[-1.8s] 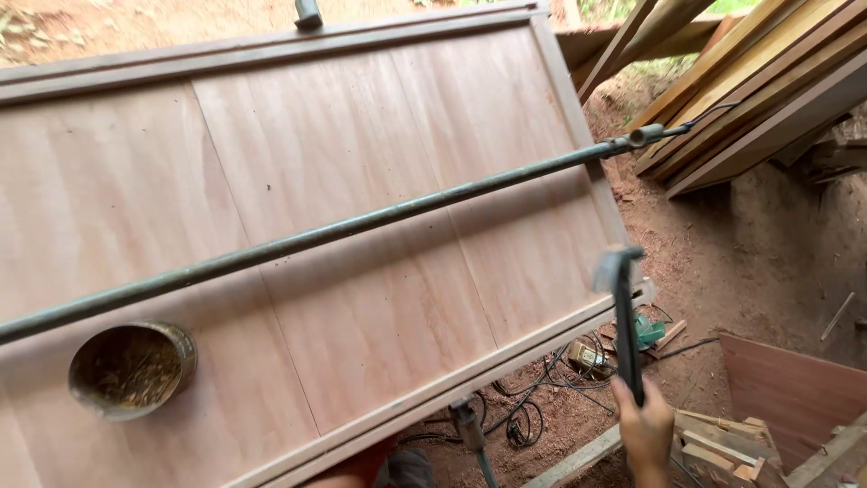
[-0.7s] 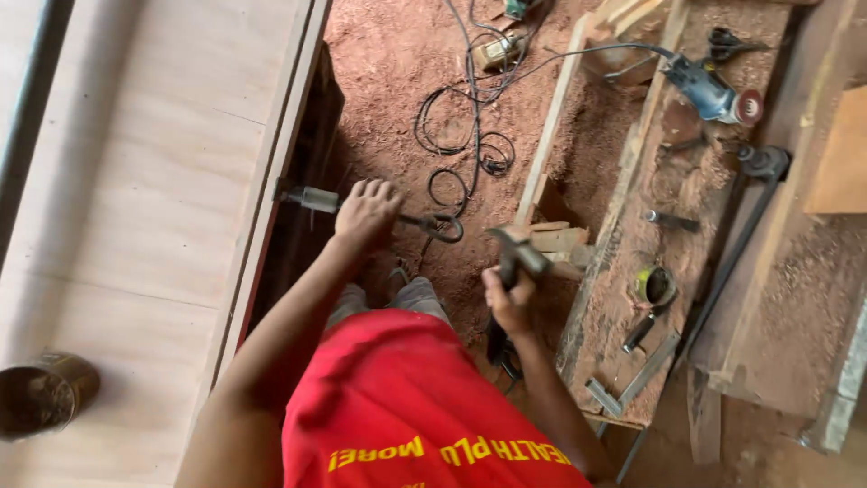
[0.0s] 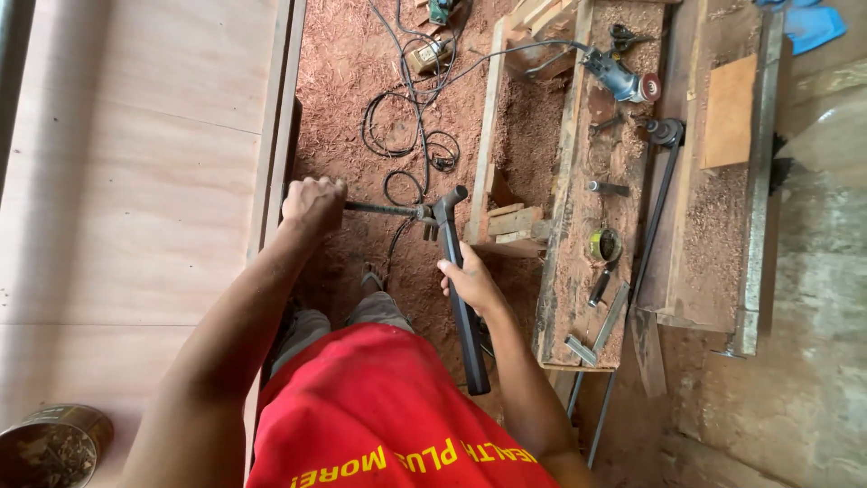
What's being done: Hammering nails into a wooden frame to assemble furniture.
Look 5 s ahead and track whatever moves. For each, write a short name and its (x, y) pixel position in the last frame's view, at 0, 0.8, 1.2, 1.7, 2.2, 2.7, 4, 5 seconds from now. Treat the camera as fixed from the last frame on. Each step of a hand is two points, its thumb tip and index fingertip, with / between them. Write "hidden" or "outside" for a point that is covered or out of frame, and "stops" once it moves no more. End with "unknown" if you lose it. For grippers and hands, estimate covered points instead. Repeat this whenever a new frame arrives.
black claw hammer: (455, 268) (478, 229) (486, 150) (404, 188) (448, 136) (485, 204) (481, 238) (369, 207)
clamp screw with loop handle: (396, 211) (400, 205) (401, 210) (405, 250) (394, 210) (394, 204) (403, 197) (362, 213)
left hand: (333, 201)/(332, 196) (340, 198)/(334, 198) (337, 220)/(336, 216) (336, 218)/(334, 214) (332, 207)/(331, 205) (326, 196)/(327, 193) (346, 196)/(346, 192) (235, 338)/(218, 319)
right hand: (441, 261)/(444, 248) (513, 290)/(548, 268) (523, 134)/(515, 125) (370, 117)/(372, 137) (445, 151)/(455, 149) (511, 225)/(516, 223) (532, 265)/(527, 266) (328, 176)/(330, 157)

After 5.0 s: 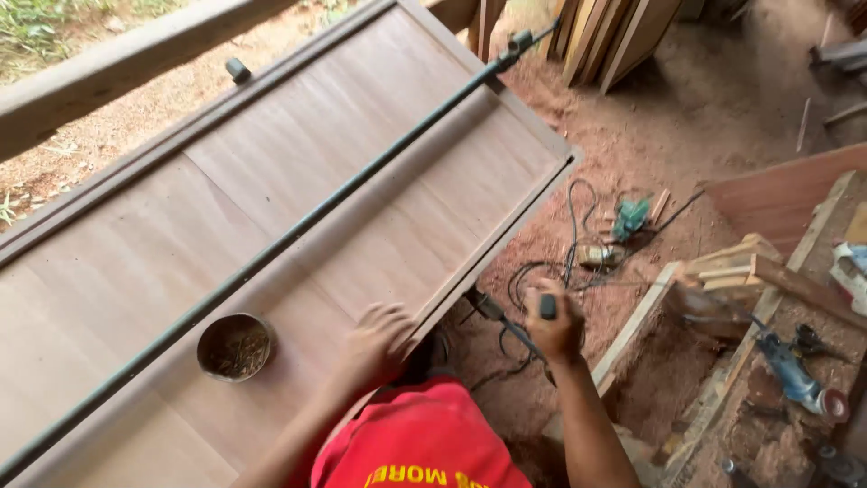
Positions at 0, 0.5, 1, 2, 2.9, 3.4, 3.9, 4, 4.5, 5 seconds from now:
black claw hammer: (546, 332) (623, 263) (545, 205) (518, 214) (524, 204) (590, 238) (621, 340) (611, 348) (590, 332) (584, 290)
tin can of nails: (236, 347) (243, 359) (223, 364) (243, 377) (261, 380) stops
clamp screw with loop handle: (516, 332) (543, 355) stops
small nail: hidden hidden hidden hidden (389, 273) (424, 269) (480, 239) (491, 234) (542, 207) (541, 209)
left hand: (408, 344)/(410, 324) (235, 352)/(240, 344) (250, 364)/(247, 364) (238, 379)/(232, 378) (380, 272)/(372, 259) (423, 265)/(424, 260) (537, 212)/(536, 211) stops
right hand: (534, 293)/(547, 285) (783, 272)/(750, 279) (670, 225)/(648, 218) (544, 259)/(563, 233) (532, 254)/(548, 230) (567, 270)/(565, 267) (604, 357)/(605, 355) (594, 367)/(595, 368) (578, 355)/(577, 355) (577, 302)/(577, 297)

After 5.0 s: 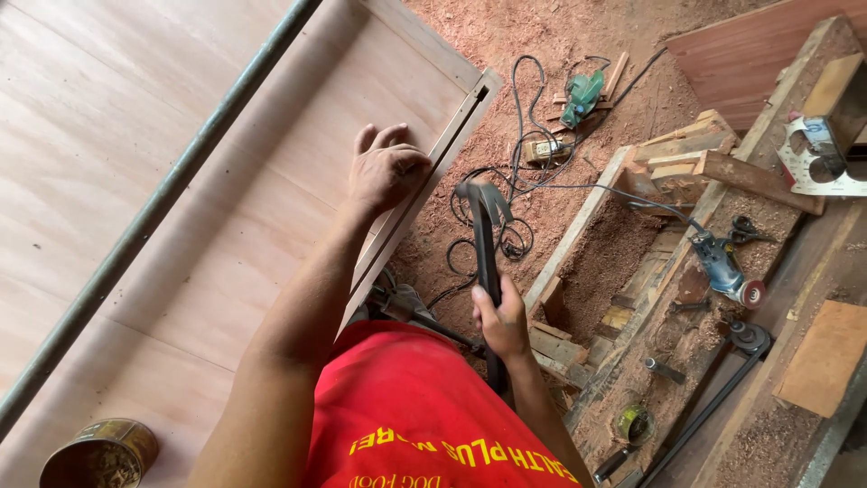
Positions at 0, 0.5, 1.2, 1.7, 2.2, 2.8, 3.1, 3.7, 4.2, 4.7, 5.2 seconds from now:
black claw hammer: (486, 268) (472, 237) (494, 228) (488, 224) (493, 228) (469, 222) (504, 237) (495, 211) (468, 225) (469, 230) (462, 214)
left hand: (424, 170)/(429, 164) (420, 172)/(424, 163) (394, 231)/(397, 182) (393, 238)/(397, 183) (394, 237)/(398, 185) (395, 236)/(397, 184) (397, 237)/(397, 184) (394, 236)/(396, 185) (393, 238)/(395, 185) (276, 247)/(254, 223) (126, 454)/(118, 445)
right hand: (476, 289)/(479, 274) (465, 261)/(463, 249) (483, 264)/(479, 248) (483, 253)/(478, 254) (481, 256)/(477, 253) (469, 237)/(469, 239) (496, 261)/(494, 253) (483, 242)/(479, 243) (471, 232)/(471, 230) (465, 236)/(470, 241) (455, 228)/(452, 235)

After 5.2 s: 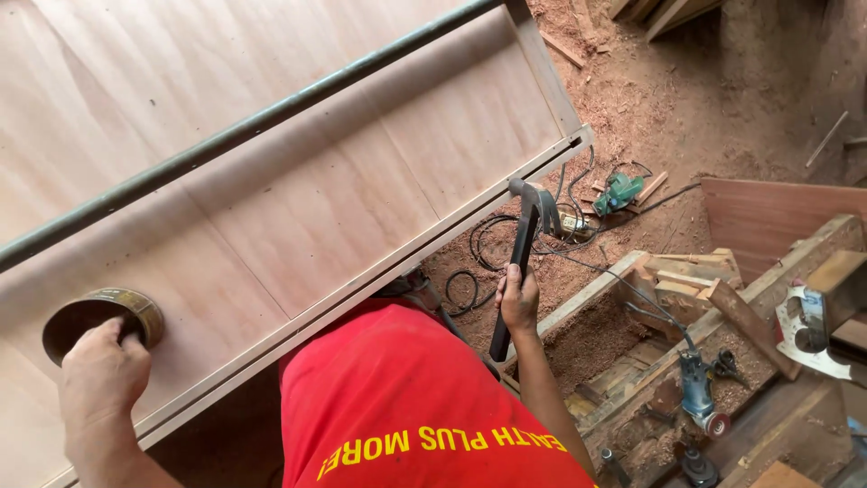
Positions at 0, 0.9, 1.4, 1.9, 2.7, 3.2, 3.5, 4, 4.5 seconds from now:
black claw hammer: (522, 255) (519, 264) (510, 260) (513, 240) (512, 240) (512, 238) (510, 235) (515, 238) (509, 269)
tin can of nails: (103, 327) (113, 328) (130, 305) (147, 250) stops
left hand: (130, 329)/(124, 319) (130, 337)/(117, 329) (156, 307)/(159, 301) (146, 249)/(150, 231) (117, 244)/(123, 230) (153, 244)/(169, 245) (157, 246)/(157, 254) (163, 258)/(166, 239) (140, 208)/(146, 196)
right hand: (513, 263)/(503, 268) (511, 268)/(504, 278) (502, 263)/(496, 273) (502, 245)/(499, 250) (502, 243)/(499, 248) (502, 243)/(499, 249) (500, 243)/(498, 249) (503, 244)/(501, 250) (490, 284)/(511, 279)

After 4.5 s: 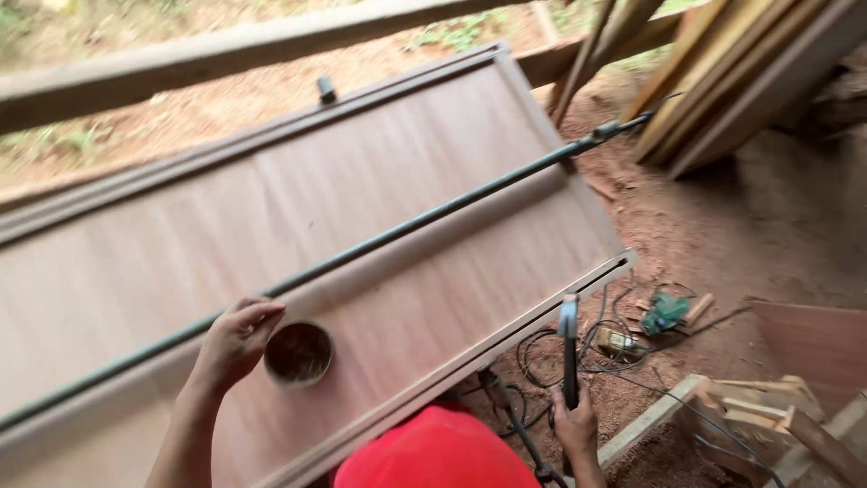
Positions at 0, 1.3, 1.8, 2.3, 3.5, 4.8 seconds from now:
black claw hammer: (570, 373) (525, 207) (501, 145) (487, 152) (470, 121) (468, 119)
small nail: (276, 312) (436, 93) (434, 93) (432, 88) (430, 94) hidden
left hand: (277, 316)/(281, 306) (437, 93)/(434, 95) (434, 93)/(432, 93) (433, 92)/(432, 93) (430, 98)/(430, 97) (419, 108)/(399, 100)
right hand: (553, 389)/(572, 383) (522, 228)/(521, 237) (493, 171)/(498, 161) (483, 190)/(492, 176) (473, 159)/(487, 131) (479, 154)/(492, 126)

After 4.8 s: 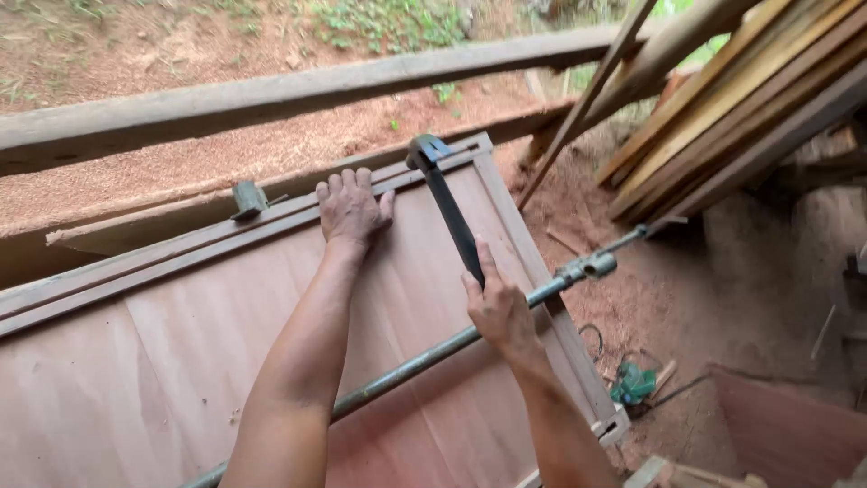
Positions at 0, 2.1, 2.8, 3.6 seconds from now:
black claw hammer: (457, 224) (509, 438) (535, 427) (545, 426)
left hand: (393, 189)/(365, 176) (315, 305)/(314, 292) outside outside
right hand: (469, 276)/(488, 236) outside/(520, 487) outside/(545, 461) (530, 482)/(553, 455)

